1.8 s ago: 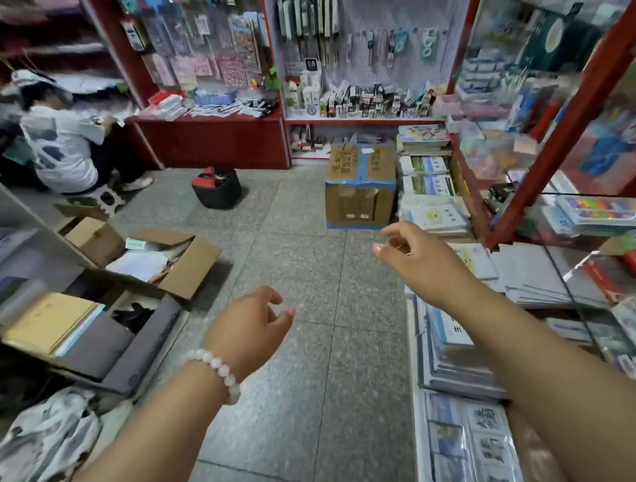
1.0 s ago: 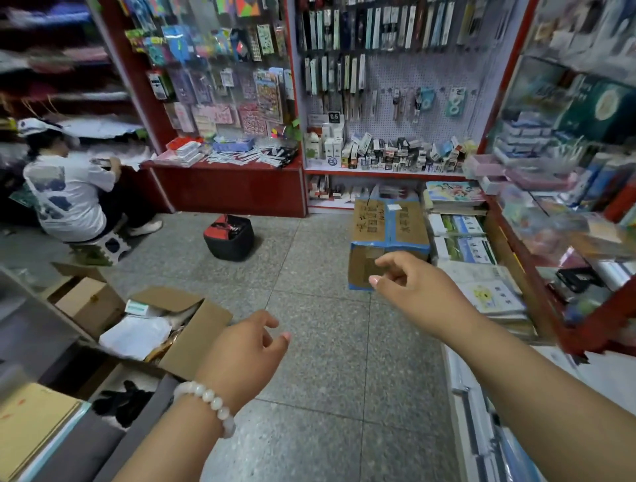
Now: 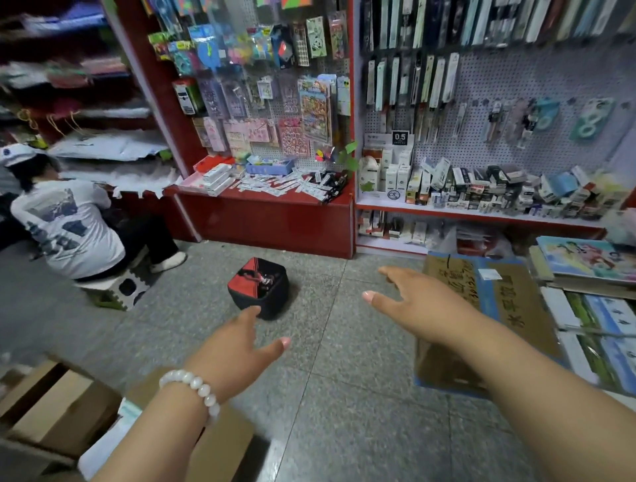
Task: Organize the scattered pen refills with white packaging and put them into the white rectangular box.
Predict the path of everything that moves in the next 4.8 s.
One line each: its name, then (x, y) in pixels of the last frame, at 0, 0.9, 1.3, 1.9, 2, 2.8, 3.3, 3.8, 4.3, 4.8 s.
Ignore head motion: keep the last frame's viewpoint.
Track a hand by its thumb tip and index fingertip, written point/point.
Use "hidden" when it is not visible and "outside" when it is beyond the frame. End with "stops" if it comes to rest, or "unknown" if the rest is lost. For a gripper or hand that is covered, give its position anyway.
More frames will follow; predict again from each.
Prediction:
left hand: (291, 333)/(260, 296) (256, 169)/(250, 165) (245, 148)/(239, 146) (240, 131)/(235, 129) (241, 129)/(236, 128) (264, 135)/(262, 135) (264, 158)/(264, 156) (271, 173)/(271, 170) (253, 176)/(250, 174) (272, 179)/(267, 179)
right hand: (359, 291)/(374, 261) (294, 143)/(301, 132) (277, 130)/(283, 123) (259, 121)/(265, 118) (257, 119)/(262, 117) (275, 128)/(283, 129) (278, 152)/(287, 152) (279, 171)/(286, 168) (292, 173)/(301, 171) (283, 179)/(296, 179)

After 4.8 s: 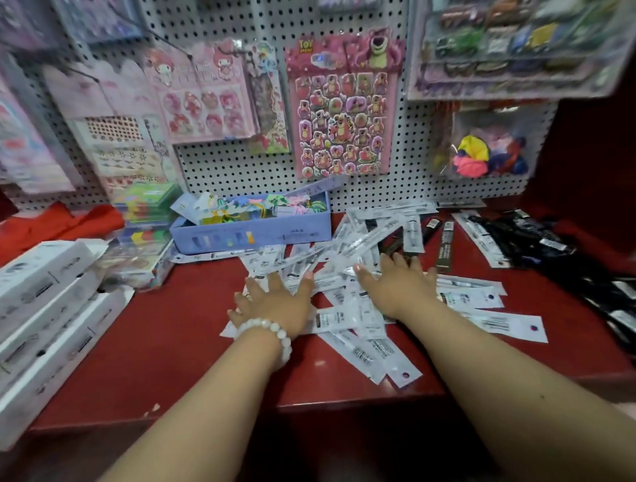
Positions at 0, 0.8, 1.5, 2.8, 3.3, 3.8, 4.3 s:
pile of white-packaged pen refills: (343, 288) (362, 295) (349, 304) (362, 290) (359, 287) (345, 298) (358, 297)
pile of black-packaged pen refills: (547, 253) (473, 240) (417, 255) (452, 263) (452, 263) (452, 263) (424, 258)
left hand: (310, 276)/(275, 275) (307, 261)/(289, 251) (274, 247)/(247, 246) (356, 340)/(359, 281) (336, 292)/(328, 255) (271, 268)/(256, 267) (316, 275)/(304, 270)
right hand: (356, 266)/(384, 253) (461, 243)/(475, 236) (371, 196)/(380, 203) (440, 212)/(440, 218) (449, 201)/(456, 204) (484, 215)/(524, 211) (428, 239)/(464, 255)

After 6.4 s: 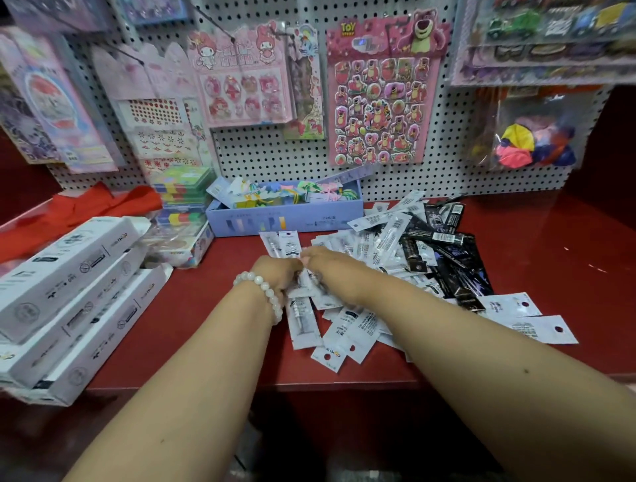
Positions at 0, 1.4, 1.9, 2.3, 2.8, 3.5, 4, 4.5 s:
white rectangular refill box: (68, 272) (68, 272) (68, 272) (1, 298) (156, 202) (229, 255) (244, 248) (241, 243)
bunch of white-packaged pen refills: (295, 283) (278, 249) (271, 257) (263, 251) (263, 211) (323, 178) (286, 192) hidden
left hand: (300, 263)/(297, 272) (297, 289)/(299, 274) (290, 285)/(292, 277) (145, 234)/(81, 211) (155, 225)/(173, 156) (246, 272)/(240, 189) (255, 273)/(248, 190) (245, 264)/(243, 209)
right hand: (301, 255)/(296, 259) (249, 237)/(253, 218) (247, 248)/(262, 245) (245, 237)/(259, 242) (249, 190)/(259, 198) (314, 168)/(319, 174) (299, 157)/(287, 169) (377, 156)/(334, 186)

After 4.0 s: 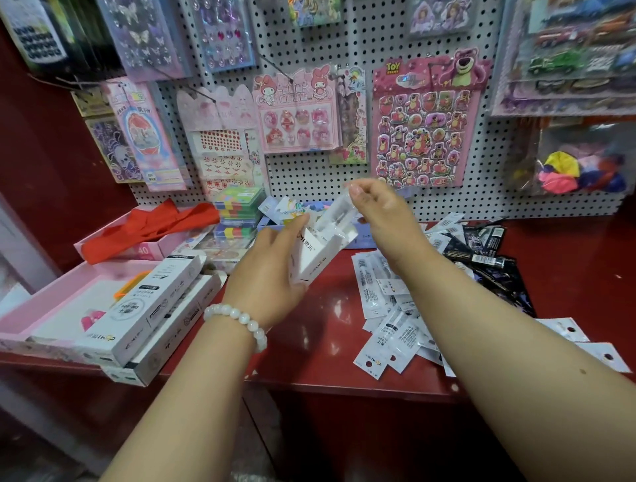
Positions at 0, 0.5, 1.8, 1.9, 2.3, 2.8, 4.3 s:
white rectangular refill box: (303, 258) (295, 255) (268, 294) stops
bunch of white-packaged pen refills: hidden hidden (364, 261) (362, 260) (350, 265) (342, 228) (347, 238)
pile of white-packaged pen refills: (397, 308) (397, 308) (430, 308) (427, 310) (419, 314) (419, 306) (407, 302)
left hand: (306, 282)/(305, 209) (295, 274)/(296, 225) (365, 267)/(350, 272) (357, 275)/(351, 280) (361, 269)/(349, 271) (343, 233)/(334, 238) (351, 241)/(354, 227)
right hand: (351, 182)/(339, 192) (420, 182)/(378, 208) (389, 257)/(387, 262) (359, 309)/(366, 283) (362, 322)/(373, 283) (370, 326)/(375, 286) (363, 223)/(343, 220)

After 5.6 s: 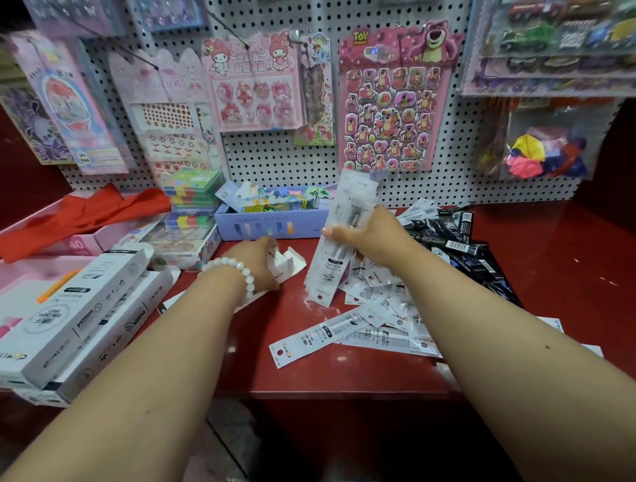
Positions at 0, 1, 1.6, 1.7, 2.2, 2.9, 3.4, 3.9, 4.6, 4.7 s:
white rectangular refill box: (248, 280) (261, 226) (251, 228) (249, 229) (252, 223) (253, 230) (263, 235) (238, 273) stops
bunch of white-packaged pen refills: (340, 237) (352, 185) (338, 182) (346, 173) (320, 190) (281, 207) hidden hidden hidden hidden
pile of white-packaged pen refills: (388, 298) (388, 298) (388, 298) (388, 298) (388, 298) (388, 298) (388, 298) (407, 292) (401, 275) (403, 275)
left hand: (281, 288)/(275, 244) (274, 244)/(253, 187) (270, 244)/(250, 183) (271, 243)/(253, 181) (275, 242)/(262, 179) (274, 244)/(261, 183) (276, 252)/(269, 191) (344, 314)/(314, 309) (358, 343)/(330, 322) (357, 344)/(327, 331)
right hand: (322, 231)/(339, 233) (315, 190)/(330, 185) (325, 172)/(338, 196) (336, 157)/(345, 190) (292, 200)/(302, 196) (293, 217)/(288, 196) (316, 206)/(284, 209) (401, 298)/(411, 288) (393, 343)/(416, 307) (389, 341)/(421, 319)

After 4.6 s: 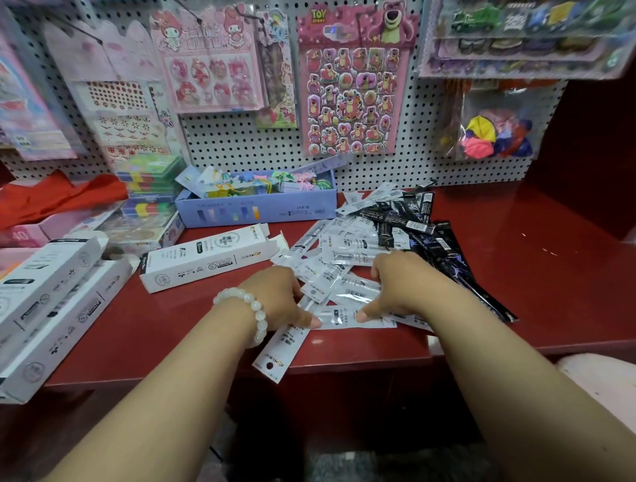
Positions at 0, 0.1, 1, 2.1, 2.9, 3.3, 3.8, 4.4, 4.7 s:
white rectangular refill box: (207, 256) (207, 256) (207, 256) (207, 256) (207, 256) (207, 256) (212, 253) (230, 213) (239, 219)
bunch of white-packaged pen refills: (323, 298) (324, 297) (285, 282) (261, 253) (271, 221) (294, 249) (309, 247) (351, 147) (329, 150)
pile of white-packaged pen refills: (353, 248) (353, 248) (341, 233) stops
left hand: (322, 320)/(296, 303) (321, 322)/(292, 312) (264, 298)/(277, 288) (246, 239)/(266, 233) (283, 248)/(297, 219) (300, 257)/(295, 237) (262, 254)/(268, 222) (238, 240)/(225, 181) (252, 244)/(234, 194)
right hand: (355, 318)/(378, 283) (352, 317)/(381, 294) (302, 283)/(319, 269) (257, 219)/(261, 234) (240, 236)/(256, 216) (289, 241)/(289, 233) (309, 237)/(310, 233) (346, 132)/(350, 147) (311, 142)/(329, 174)

